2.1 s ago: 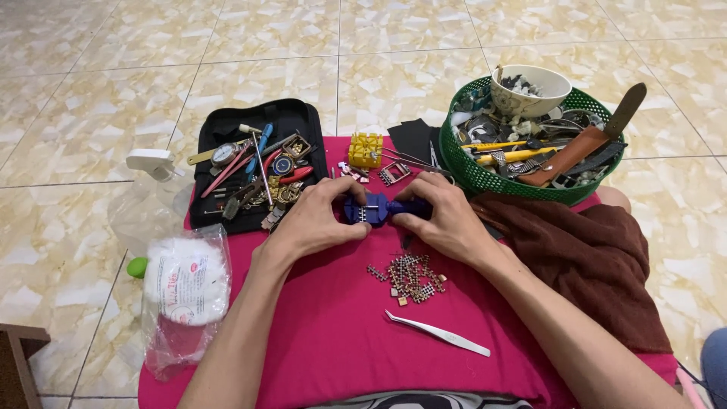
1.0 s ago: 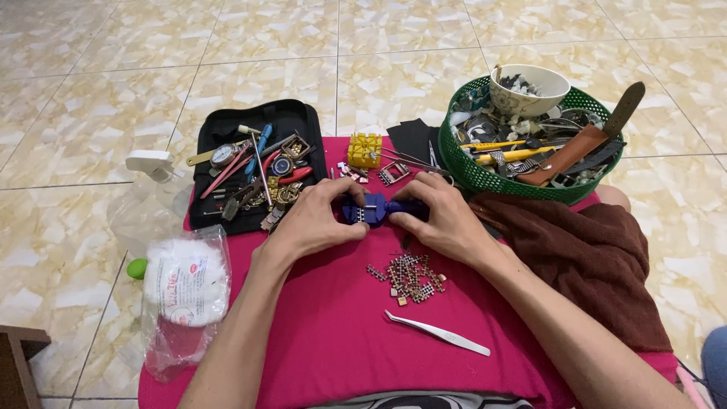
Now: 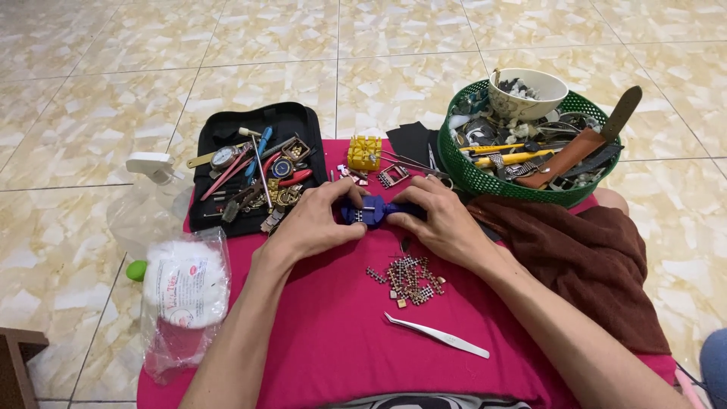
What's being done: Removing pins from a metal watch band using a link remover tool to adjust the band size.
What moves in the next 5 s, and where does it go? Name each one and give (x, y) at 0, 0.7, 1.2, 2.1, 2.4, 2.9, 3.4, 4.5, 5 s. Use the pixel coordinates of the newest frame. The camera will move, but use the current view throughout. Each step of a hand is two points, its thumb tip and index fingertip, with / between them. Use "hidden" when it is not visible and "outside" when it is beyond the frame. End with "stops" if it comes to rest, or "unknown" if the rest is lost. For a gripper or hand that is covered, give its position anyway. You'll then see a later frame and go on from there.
right hand: (391, 220)/(397, 205) (390, 224)/(398, 204) (390, 222)/(397, 204) (390, 222)/(398, 204) (390, 224)/(399, 206) (390, 223)/(399, 206) (390, 223)/(399, 204) (393, 221)/(399, 203) (398, 205)/(396, 184)

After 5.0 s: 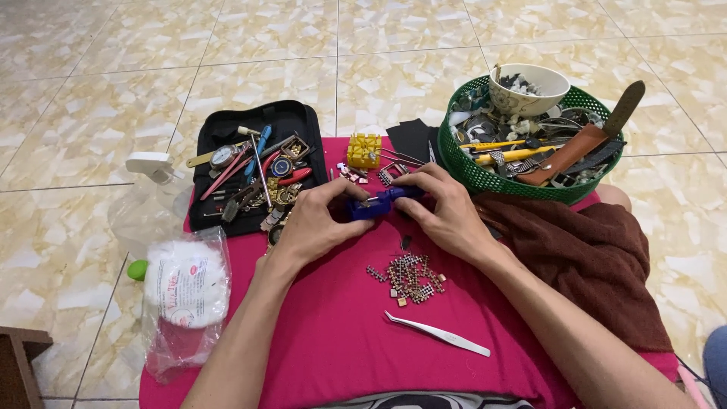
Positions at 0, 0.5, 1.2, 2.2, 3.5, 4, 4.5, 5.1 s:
blue link remover tool: (379, 202) (379, 203) (374, 194) (378, 188) (379, 186) (380, 187) (380, 187) (375, 185)
short metal watch band segment: (363, 203) (366, 208) (364, 196) (369, 197) (382, 202) (381, 204) (384, 205) (385, 209)
left hand: (370, 222)/(362, 199) (373, 226)/(359, 197) (374, 215)/(356, 195) (368, 208)/(360, 195) (377, 212)/(374, 205) (378, 214)/(374, 205) (380, 216)/(379, 208) (382, 222)/(380, 212)
right hand: (399, 203)/(396, 182) (400, 207)/(397, 184) (412, 243)/(398, 226) (416, 243)/(414, 234) (397, 201)/(391, 194) (404, 219)/(400, 201) (403, 216)/(398, 195) (392, 202)/(385, 202)

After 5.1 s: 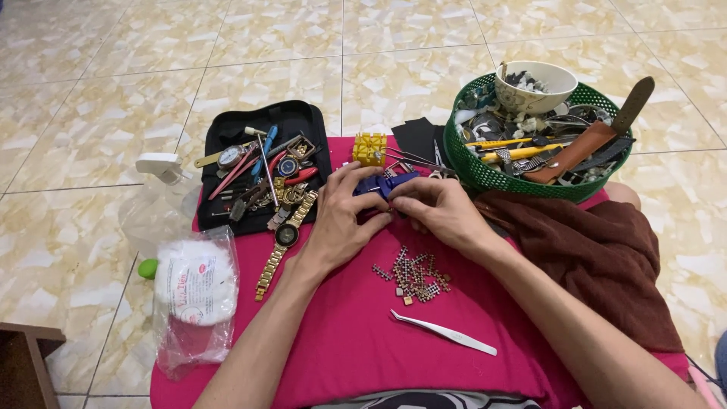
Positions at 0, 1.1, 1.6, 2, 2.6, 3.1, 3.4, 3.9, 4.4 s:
short metal watch band segment: (391, 208) (393, 211) (393, 213) (388, 215) (388, 210) (379, 199) (385, 196) (382, 195) (372, 200)
left hand: (388, 221)/(386, 211) (389, 224)/(386, 215) (390, 227)/(385, 220) (387, 223)/(385, 215) (387, 221)/(385, 214) (379, 206)/(375, 192) (380, 205)/(381, 191) (368, 195)/(373, 201) (360, 197)/(372, 202)
right hand: (398, 201)/(391, 201) (397, 193)/(390, 189) (396, 193)/(390, 188) (394, 199)/(387, 194) (398, 199)/(390, 194) (389, 199)/(387, 183) (390, 201)/(386, 180) (386, 208)/(390, 172) (379, 212)/(378, 176)

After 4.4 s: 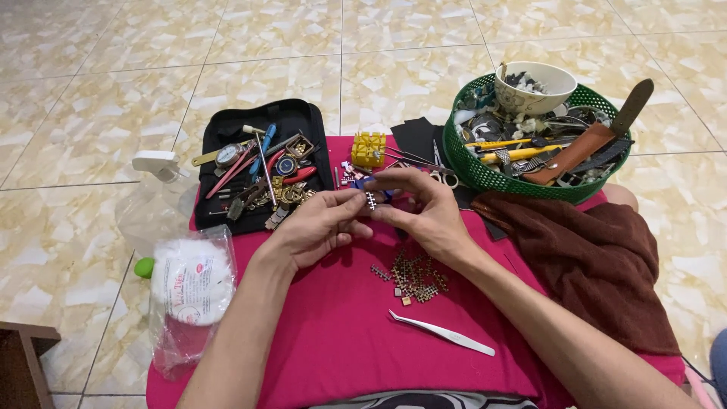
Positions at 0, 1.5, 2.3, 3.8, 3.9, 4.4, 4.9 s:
short metal watch band segment: (370, 200) (360, 183) (358, 182) (361, 180) (363, 181) (366, 189) (367, 188)
straight steel tweezers: (408, 156) (408, 158) (395, 169) (387, 184) (389, 181) (391, 192) (389, 191)
left hand: (358, 196)/(370, 202) (351, 181)/(363, 181) (351, 182)/(364, 179) stops
right hand: (377, 212)/(376, 175) (411, 158)/(415, 152) (400, 176)/(410, 174) (395, 191)/(395, 182) (397, 191)/(396, 177) (400, 199)/(399, 188) (398, 198)/(391, 181)

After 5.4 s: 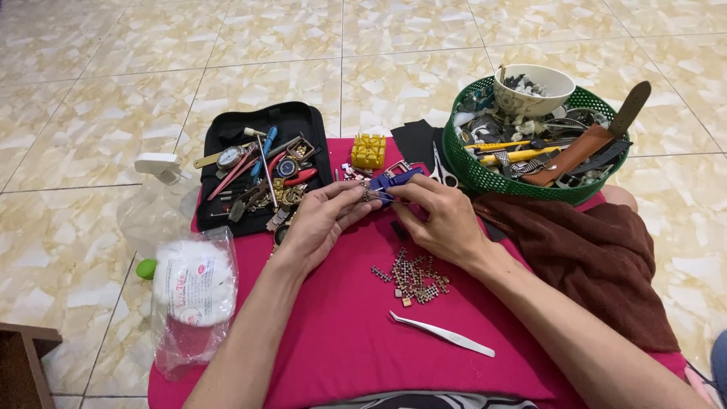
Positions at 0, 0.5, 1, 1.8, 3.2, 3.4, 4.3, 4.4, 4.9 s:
left hand: (356, 187)/(368, 184) (370, 205)/(372, 176) (370, 204)/(375, 184) (364, 200)/(371, 182) (364, 205)/(370, 185) (363, 203)/(369, 182) (370, 212)/(376, 189) stops

